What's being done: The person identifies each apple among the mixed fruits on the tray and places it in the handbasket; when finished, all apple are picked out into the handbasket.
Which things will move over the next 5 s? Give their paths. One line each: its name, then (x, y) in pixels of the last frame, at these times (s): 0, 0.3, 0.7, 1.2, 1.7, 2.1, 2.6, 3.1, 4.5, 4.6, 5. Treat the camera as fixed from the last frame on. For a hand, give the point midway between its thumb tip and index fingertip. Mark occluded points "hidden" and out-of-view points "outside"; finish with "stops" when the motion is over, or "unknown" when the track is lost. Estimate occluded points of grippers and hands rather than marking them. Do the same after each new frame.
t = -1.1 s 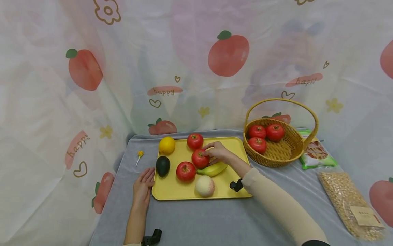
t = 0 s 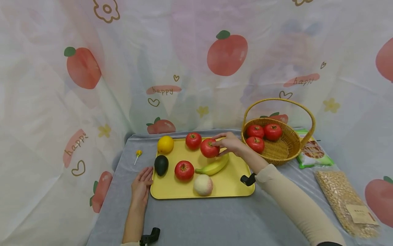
red apple: (209, 148) (212, 146) (217, 144) (225, 140) (233, 138) (239, 138) (246, 137) (254, 137) (272, 148) stops
right hand: (218, 141) (221, 140) (226, 137) (234, 133) (241, 132) (248, 131) (255, 131) (263, 131) (280, 140) (281, 141) (278, 144)

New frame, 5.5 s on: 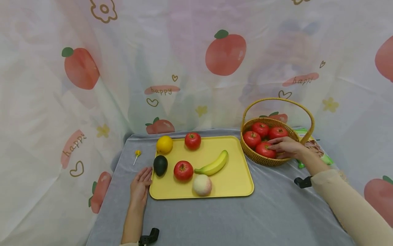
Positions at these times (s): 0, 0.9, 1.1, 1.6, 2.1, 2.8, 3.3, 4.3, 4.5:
red apple: (266, 151) (258, 148) stops
right hand: (274, 145) (269, 141) (270, 136) (262, 130) (245, 127) (229, 127) (220, 129) (207, 132) (206, 133)

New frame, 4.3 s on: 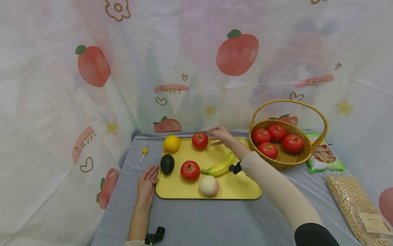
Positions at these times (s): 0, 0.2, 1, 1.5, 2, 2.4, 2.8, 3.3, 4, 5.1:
red apple: (200, 141) (200, 141) (198, 142) (198, 142) (201, 141) (206, 140) (214, 138) (222, 136) (238, 135) (270, 137)
right hand: (215, 133) (214, 133) (207, 136) (208, 136) (210, 134) (214, 133) (223, 131) (232, 129) (248, 128) (279, 129)

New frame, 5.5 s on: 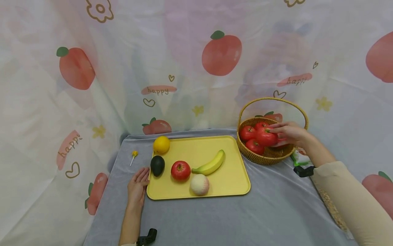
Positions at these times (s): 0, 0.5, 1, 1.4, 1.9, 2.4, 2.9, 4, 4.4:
red apple: (266, 137) (274, 144) (275, 148) stops
right hand: (275, 128) (280, 135) (281, 139) (282, 141) (279, 132) (256, 132) (242, 133) (210, 143) (200, 149)

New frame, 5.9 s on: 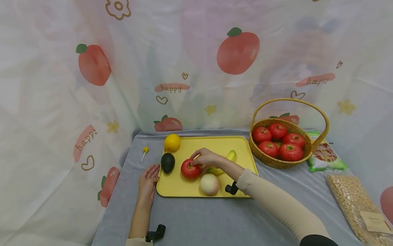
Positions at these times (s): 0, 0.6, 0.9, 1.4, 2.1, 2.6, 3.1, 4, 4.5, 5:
red apple: (190, 169) (190, 167) (192, 164) (198, 160) (214, 150) (229, 142) (243, 137) (265, 132) (276, 133) (278, 134)
right hand: (198, 162) (197, 160) (200, 158) (206, 153) (223, 143) (238, 136) (253, 131) (276, 126) (287, 128) (290, 130)

